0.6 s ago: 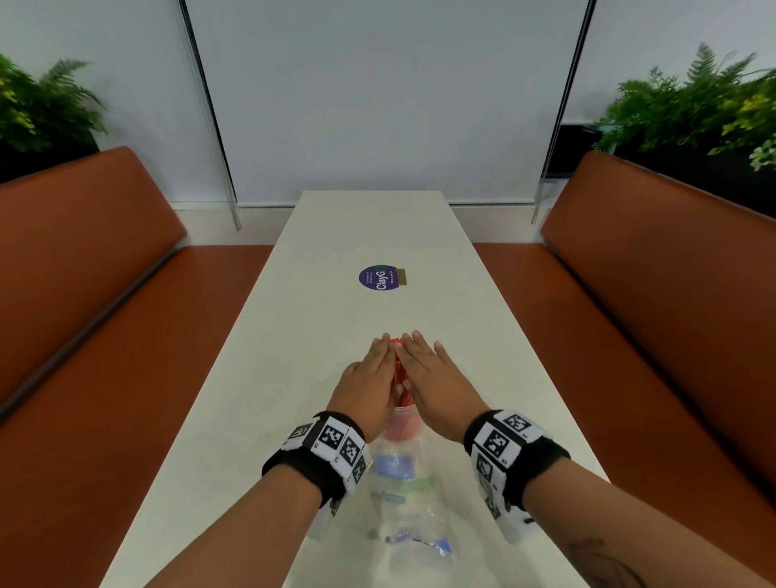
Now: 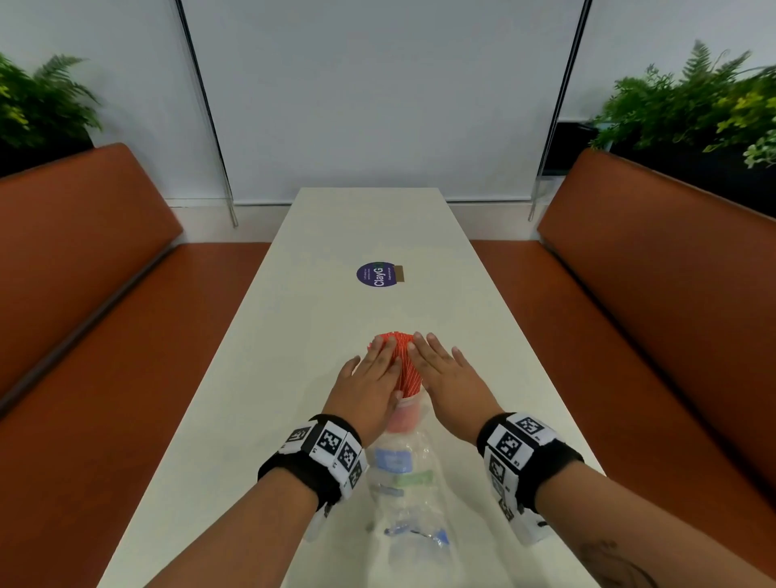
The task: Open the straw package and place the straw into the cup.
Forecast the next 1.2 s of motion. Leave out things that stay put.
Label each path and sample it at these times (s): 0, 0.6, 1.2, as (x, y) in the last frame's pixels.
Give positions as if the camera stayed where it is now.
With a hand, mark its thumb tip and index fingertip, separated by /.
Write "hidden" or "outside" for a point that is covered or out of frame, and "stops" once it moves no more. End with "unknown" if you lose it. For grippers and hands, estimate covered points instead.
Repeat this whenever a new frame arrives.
left hand: (397, 383)/(402, 347) (413, 390)/(404, 337) (391, 449)/(366, 434)
right hand: (440, 378)/(411, 337) (433, 384)/(411, 340) (407, 477)/(433, 472)

